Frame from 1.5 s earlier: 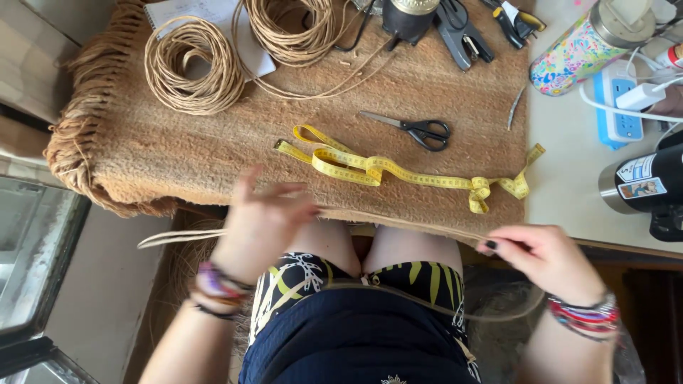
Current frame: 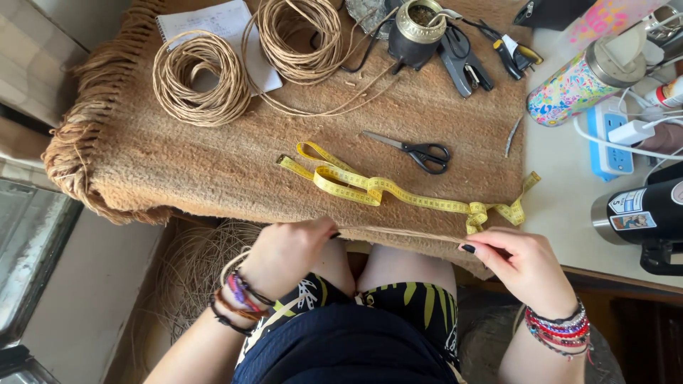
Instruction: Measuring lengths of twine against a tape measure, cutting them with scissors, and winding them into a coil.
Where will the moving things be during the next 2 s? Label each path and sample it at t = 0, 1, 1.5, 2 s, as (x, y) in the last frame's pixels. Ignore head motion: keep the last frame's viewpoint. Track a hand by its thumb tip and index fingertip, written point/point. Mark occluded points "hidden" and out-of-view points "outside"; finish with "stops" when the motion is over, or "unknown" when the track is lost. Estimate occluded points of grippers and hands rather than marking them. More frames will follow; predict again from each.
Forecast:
folded length of tan twine: (400, 233) (391, 207) (362, 210) (315, 246)
left hand: (323, 230)/(324, 236) (393, 224)/(400, 233) (321, 159)/(336, 171) (403, 259)/(390, 255)
right hand: (473, 248)/(466, 241) (405, 212)/(399, 211) (395, 245)/(383, 248) (414, 256)/(413, 267)

